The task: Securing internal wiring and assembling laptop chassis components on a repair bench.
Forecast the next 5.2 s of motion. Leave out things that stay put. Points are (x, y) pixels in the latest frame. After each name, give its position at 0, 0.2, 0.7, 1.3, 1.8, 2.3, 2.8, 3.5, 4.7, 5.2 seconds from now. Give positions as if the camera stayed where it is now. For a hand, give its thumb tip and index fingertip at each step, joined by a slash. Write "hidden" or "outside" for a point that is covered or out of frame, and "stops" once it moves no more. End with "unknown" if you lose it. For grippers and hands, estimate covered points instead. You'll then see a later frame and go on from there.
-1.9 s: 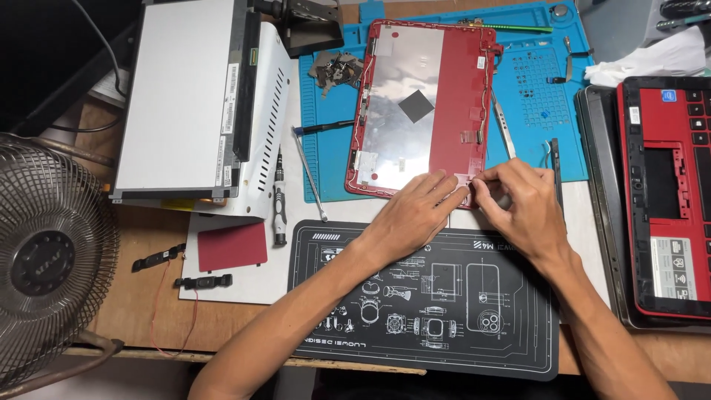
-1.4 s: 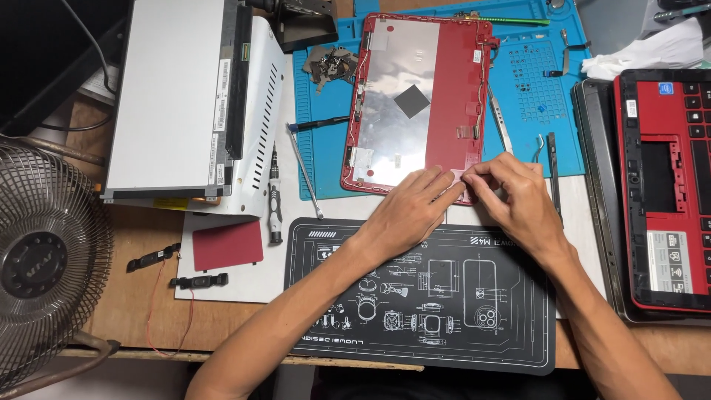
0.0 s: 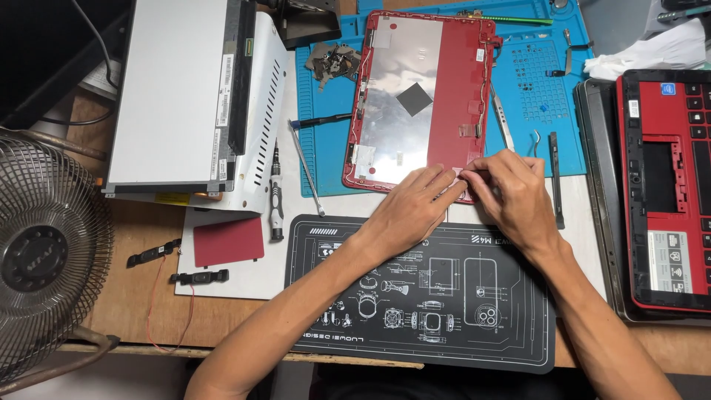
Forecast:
thin white antenna cable: (468, 171) (468, 171) (478, 169) (472, 173) (468, 172) (467, 172) (465, 172) (468, 172) (482, 172) (481, 177)
right hand: (464, 174)/(467, 170) (466, 173)/(468, 169) (480, 171)/(479, 165) (472, 175)/(470, 173) (475, 173)/(469, 168) (484, 169)/(476, 176) (473, 170)/(470, 172) (475, 174)/(471, 174) (482, 174)/(481, 173) (487, 176)/(485, 181)

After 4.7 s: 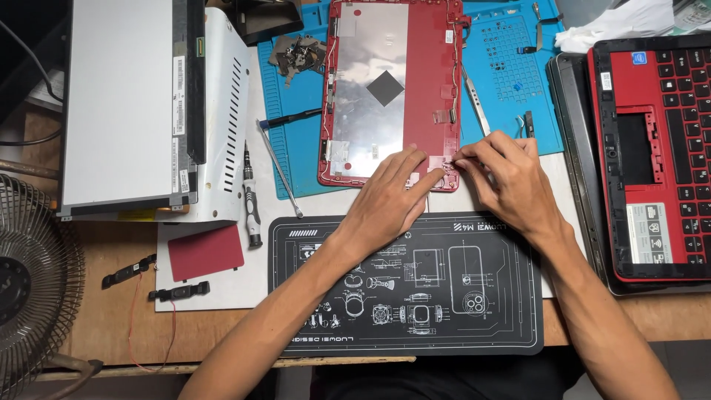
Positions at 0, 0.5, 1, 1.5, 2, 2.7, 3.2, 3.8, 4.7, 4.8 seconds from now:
thin white antenna cable: (458, 159) (457, 164) (460, 162) (464, 160) (473, 161) (479, 138) (479, 137) (484, 139) stops
left hand: (424, 191)/(439, 172) (426, 191)/(444, 168) (427, 190)/(448, 164) (428, 190)/(450, 164) (428, 192)/(452, 167) (433, 196)/(459, 164) (432, 197)/(453, 167) (428, 192)/(447, 170) (429, 187)/(443, 176) (429, 187)/(443, 176)
right hand: (458, 161)/(457, 159) (463, 163)/(462, 168) (464, 164)/(463, 163) (465, 160)/(468, 158) (474, 162)/(479, 161) (478, 151)/(473, 153) (472, 159)/(465, 154) (465, 156)/(464, 153) (461, 159)/(460, 153) (460, 159)/(459, 153)

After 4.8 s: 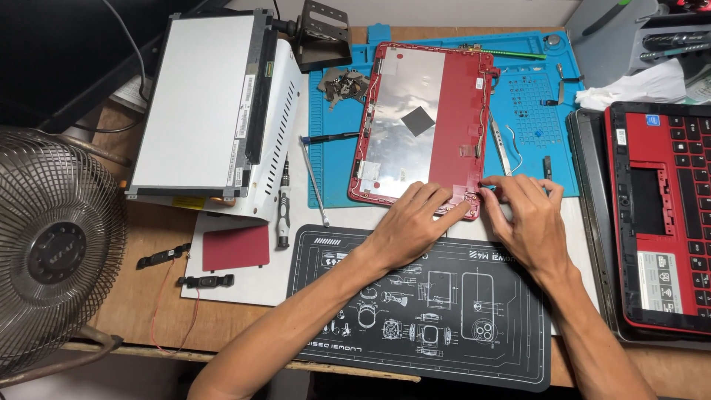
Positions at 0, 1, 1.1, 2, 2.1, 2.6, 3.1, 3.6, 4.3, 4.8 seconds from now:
red laptop screen back cover: (422, 127) (422, 127) (422, 127) (422, 127) (422, 127) (424, 127) (425, 126) (426, 119) (425, 108) (433, 106)
thin white antenna cable: (507, 176) (505, 182) (504, 181) (506, 179) (504, 181) (503, 183) (498, 178) (497, 175) (513, 168) (526, 160)
left hand: (451, 213)/(465, 204) (456, 215)/(465, 198) (455, 214)/(463, 198) (420, 183)/(421, 170) (402, 171)/(394, 151) (388, 161)/(382, 140) (367, 152)/(367, 130) (365, 138)/(358, 110) (355, 135)/(350, 108) (361, 141)/(354, 113)
right hand: (482, 191)/(481, 185) (490, 189)/(495, 193) (486, 191)/(497, 198) (489, 187)/(494, 187) (490, 185)/(497, 180) (490, 187)/(497, 179) (490, 185)/(496, 180) (490, 185)/(496, 182) (496, 181)/(502, 197) (513, 174)/(513, 186)

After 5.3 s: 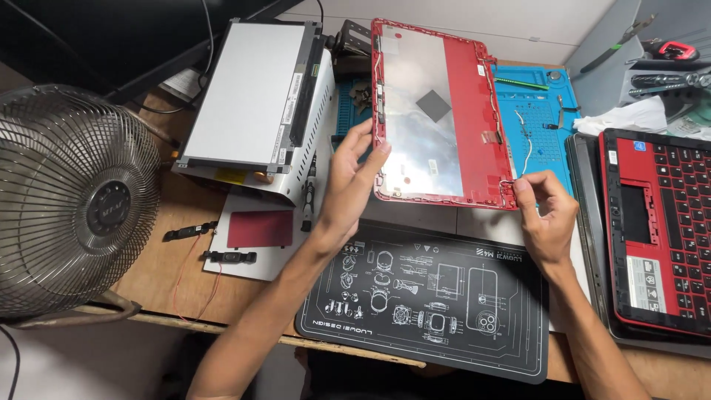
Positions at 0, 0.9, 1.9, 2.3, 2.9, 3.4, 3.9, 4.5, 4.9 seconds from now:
red laptop screen back cover: (440, 114) (292, 79) (266, 90) stops
thin white antenna cable: (524, 169) (400, 117) (348, 116) (325, 112) (318, 107) (345, 116) (306, 108) (296, 116) (246, 117)
left hand: (386, 143)/(381, 117) (214, 109)/(218, 89) (279, 137)/(261, 112) (321, 172)/(308, 132) (322, 173)/(306, 137) (325, 166)/(303, 134) (302, 144)/(298, 136) (297, 139)/(294, 145) (257, 127)/(264, 132)
right hand: (520, 178)/(516, 190) (382, 130)/(387, 136) (329, 132)/(338, 136) (309, 140)/(316, 142) (299, 119)/(307, 123) (317, 130)/(321, 126) (285, 121)/(284, 121) (287, 126)/(290, 120) (291, 161)/(289, 138)

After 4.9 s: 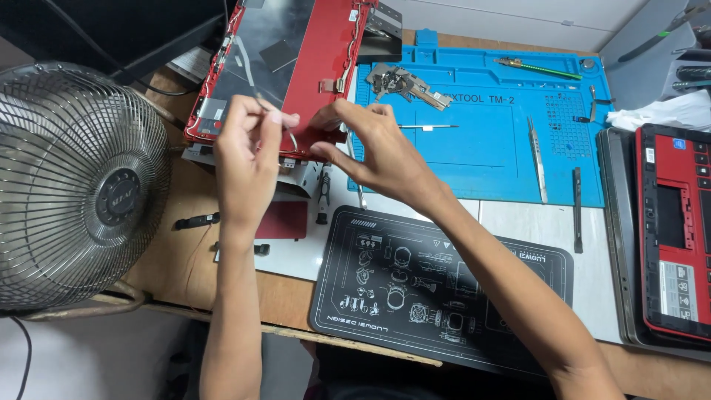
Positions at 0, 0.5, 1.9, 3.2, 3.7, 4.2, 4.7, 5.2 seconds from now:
thin white antenna cable: (263, 102) (268, 95) (311, 113) (319, 145) (319, 136) (197, 87) (100, 86) (214, 110)
left hand: (275, 114)/(282, 119) (274, 130)/(262, 119) (291, 146)/(291, 150) (272, 155)/(275, 164) (302, 164)/(294, 157) (201, 105)/(210, 114) (110, 110)/(121, 125) (184, 112)/(179, 111)
right hand: (311, 152)/(309, 127) (323, 162)/(308, 149) (333, 160)/(319, 156) (343, 166)/(329, 163) (347, 171)/(332, 164) (353, 170)/(332, 167) (349, 168)/(318, 150) (352, 169)/(333, 167)

